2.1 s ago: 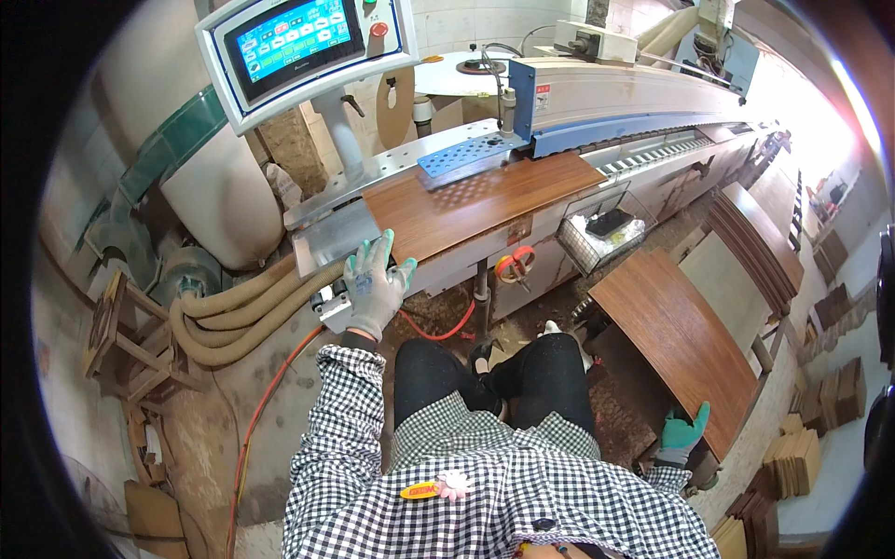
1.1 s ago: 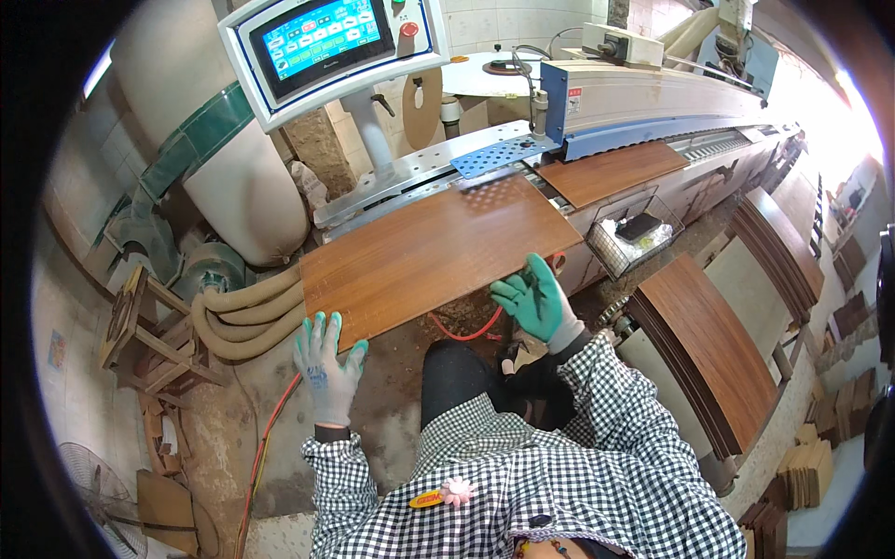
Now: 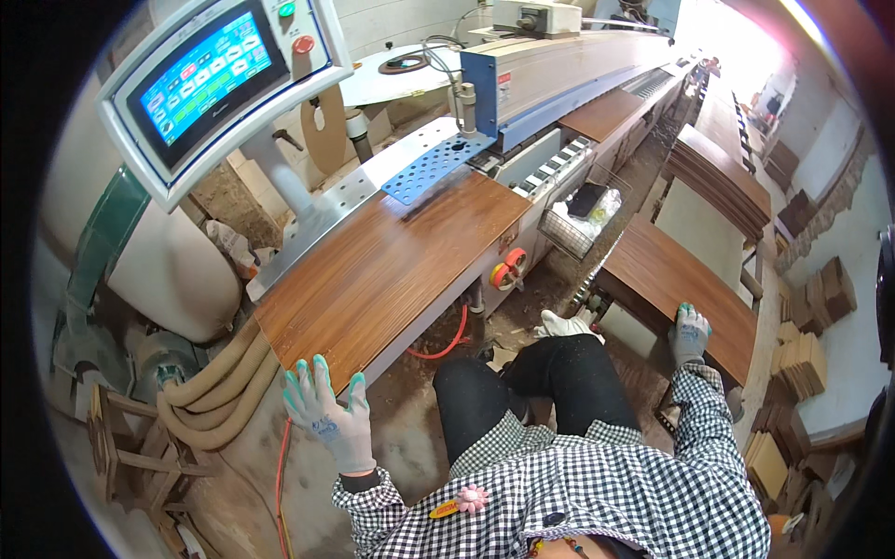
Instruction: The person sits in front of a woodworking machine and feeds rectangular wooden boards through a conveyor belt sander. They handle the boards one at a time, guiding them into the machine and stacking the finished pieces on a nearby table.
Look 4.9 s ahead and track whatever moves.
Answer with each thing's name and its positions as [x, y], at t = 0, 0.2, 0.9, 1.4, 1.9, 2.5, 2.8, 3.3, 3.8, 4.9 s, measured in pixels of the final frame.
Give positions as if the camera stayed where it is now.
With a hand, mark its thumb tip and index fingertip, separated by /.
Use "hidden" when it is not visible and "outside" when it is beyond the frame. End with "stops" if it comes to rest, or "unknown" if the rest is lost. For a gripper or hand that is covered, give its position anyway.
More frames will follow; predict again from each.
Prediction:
brown wood-grain board: [392, 268] [432, 267] [459, 285] [456, 281] [471, 264] [506, 232] [527, 214] [727, 139] stops
brown wood-grain board: [681, 289] [683, 290] [682, 293] [677, 300] [672, 298] [673, 299] [677, 299] [571, 275] [420, 307] [402, 270]
brown wood-grain board: hidden hidden hidden hidden hidden hidden hidden [732, 325] [732, 325] [686, 302]
left hand: [359, 377]/[315, 357] [353, 375]/[313, 356] [337, 378]/[303, 354] [326, 384]/[290, 363] [337, 375]/[299, 353] [388, 322]/[345, 300] [415, 307]/[379, 276] [485, 395]/[432, 347] [375, 424]/[328, 404] [353, 364]/[311, 345]
right hand: [673, 328]/[684, 305] [669, 327]/[680, 307] [684, 329]/[669, 323] [686, 343]/[672, 337] [701, 352]/[687, 346] [703, 350]/[691, 344] [707, 354]/[702, 344] [637, 353]/[645, 322] [495, 290]/[472, 292] [634, 348]/[641, 328]

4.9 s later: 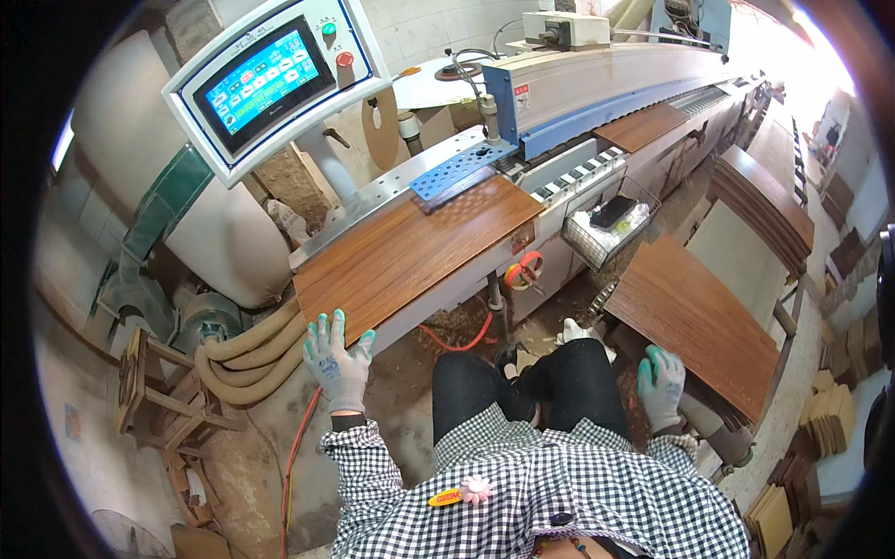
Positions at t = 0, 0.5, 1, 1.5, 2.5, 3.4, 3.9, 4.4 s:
brown wood-grain board: [415, 256] [410, 252] [411, 257] [398, 271] [443, 245] [672, 119] stops
brown wood-grain board: [695, 321] [693, 323] [688, 331] [688, 330] [688, 329] [532, 281] [402, 284] [408, 261]
brown wood-grain board: hidden hidden hidden hidden hidden [686, 359] [686, 359] [699, 318]
left hand: [369, 335]/[335, 313] [369, 335]/[336, 313] [354, 344]/[323, 323] [345, 351]/[317, 332] [392, 315]/[361, 290] [452, 390]/[411, 343] [362, 370]/[328, 349] [362, 337]/[331, 318]
right hand: [645, 366]/[654, 347] [700, 372]/[692, 366] [692, 375]/[681, 367] [697, 373]/[683, 366] [717, 385]/[705, 378] [602, 344]/[611, 304] [516, 280]/[494, 284] [671, 332]/[687, 306]

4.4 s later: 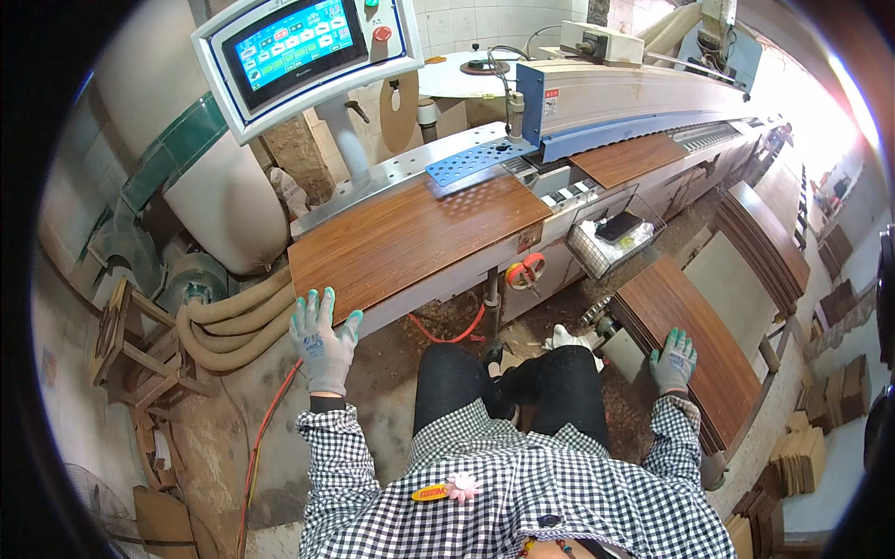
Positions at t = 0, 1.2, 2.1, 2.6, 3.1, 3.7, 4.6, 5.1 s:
brown wood-grain board: [417, 242] hidden [421, 245] [428, 241] [480, 218] [685, 147] stops
brown wood-grain board: [691, 340] [679, 351] [679, 353] [679, 352] [679, 352] [627, 304] [410, 246] [417, 242]
brown wood-grain board: hidden hidden hidden hidden hidden [733, 403] [733, 403] [688, 344]
right hand: [659, 350]/[677, 328] [674, 396]/[669, 389] [676, 398]/[666, 391] [692, 410]/[680, 400] [699, 415]/[691, 406] [676, 390]/[679, 371] [588, 296]/[578, 284] [653, 365]/[676, 342]

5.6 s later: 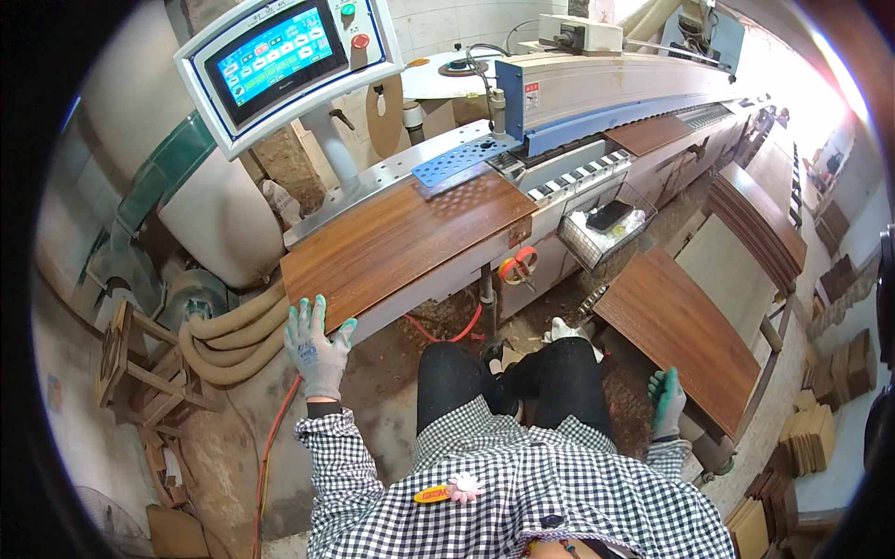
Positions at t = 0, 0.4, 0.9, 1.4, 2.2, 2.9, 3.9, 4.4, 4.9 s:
brown wood-grain board: [404, 244] [403, 244] [402, 244] [401, 248] [447, 225] [709, 116] stops
brown wood-grain board: [680, 333] [680, 335] [673, 341] [674, 340] [675, 341] [639, 302] [404, 246] stops
brown wood-grain board: hidden hidden hidden hidden hidden [737, 392] [737, 392] [683, 331] [678, 333]
right hand: [673, 369]/[657, 373] [684, 373]/[676, 368] [675, 381]/[663, 374] [676, 383]/[663, 377] [698, 401]/[687, 392] [684, 391]/[695, 372] [613, 310]/[620, 292] [662, 366]/[680, 345] [682, 380]/[662, 377]

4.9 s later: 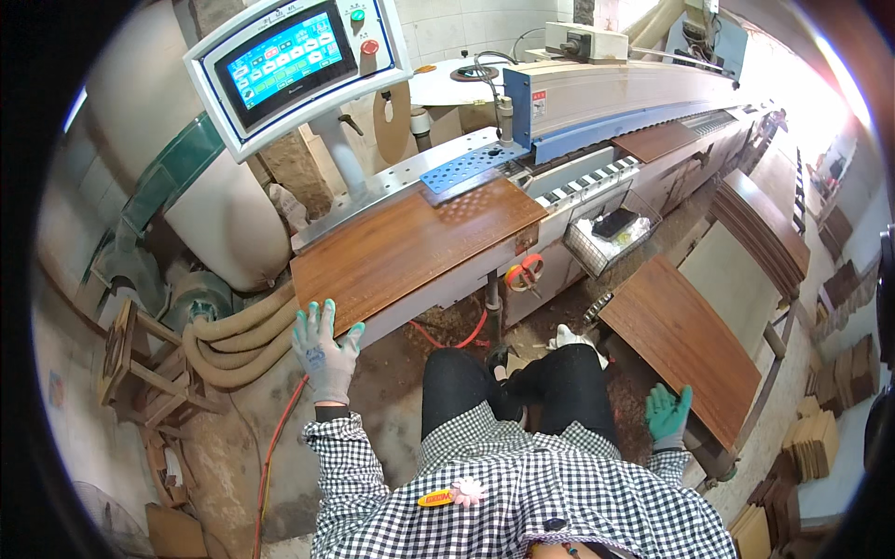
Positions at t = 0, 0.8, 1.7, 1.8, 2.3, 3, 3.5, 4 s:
brown wood-grain board: [415, 249] [418, 252] [421, 251] [426, 248] [475, 224] [698, 133] stops
brown wood-grain board: [682, 340] [678, 348] [678, 348] [677, 348] [677, 350] [588, 295] [431, 276] [413, 250]
left hand: [356, 328]/[326, 302] [335, 340]/[311, 316] [335, 339]/[308, 314] [343, 335]/[313, 308] [400, 298]/[372, 267] [447, 364]/[414, 312] [361, 380]/[329, 349] [355, 328]/[326, 304]
right hand: [685, 386]/[666, 383] [682, 397]/[667, 391] [689, 403]/[674, 395] [695, 409]/[681, 400] [700, 413]/[692, 404] [661, 368]/[662, 347] [517, 287]/[498, 279] [639, 331]/[660, 307]

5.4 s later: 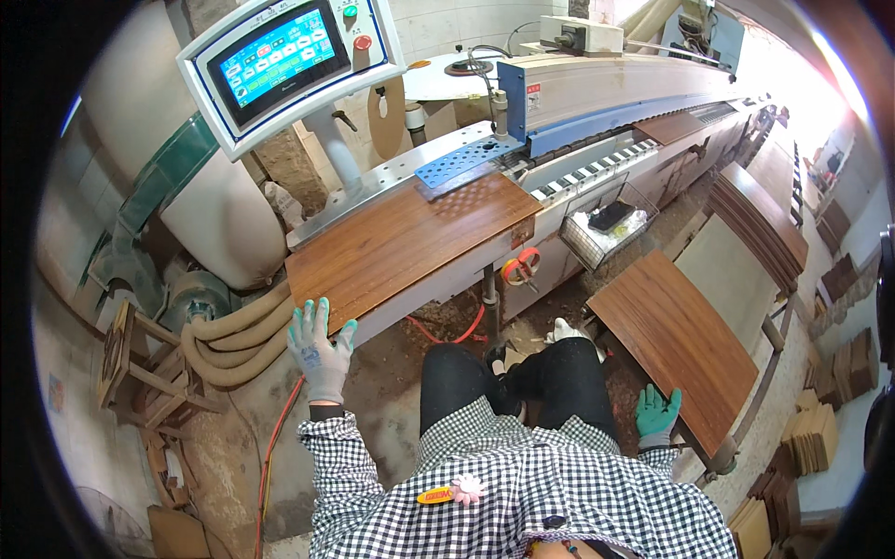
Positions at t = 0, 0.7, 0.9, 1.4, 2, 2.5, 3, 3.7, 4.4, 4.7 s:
brown wood-grain board: [411, 242] [412, 244] [413, 244] [427, 237] [490, 204] [638, 135] stops
brown wood-grain board: [675, 342] [675, 342] [675, 341] [675, 341] [679, 338] [611, 286] [430, 277] [420, 257] [412, 242] [413, 243]
brown wood-grain board: hidden hidden hidden hidden hidden [732, 384] [732, 384] [688, 329] [679, 338] [676, 342]
right hand: [678, 390]/[665, 383] [675, 390]/[659, 388] [675, 391]/[660, 388] [693, 404]/[680, 397] [706, 405]/[700, 395] [663, 376]/[677, 351] [519, 287]/[501, 276] [662, 359]/[682, 334] [669, 385]/[657, 384] [684, 397]/[678, 391]

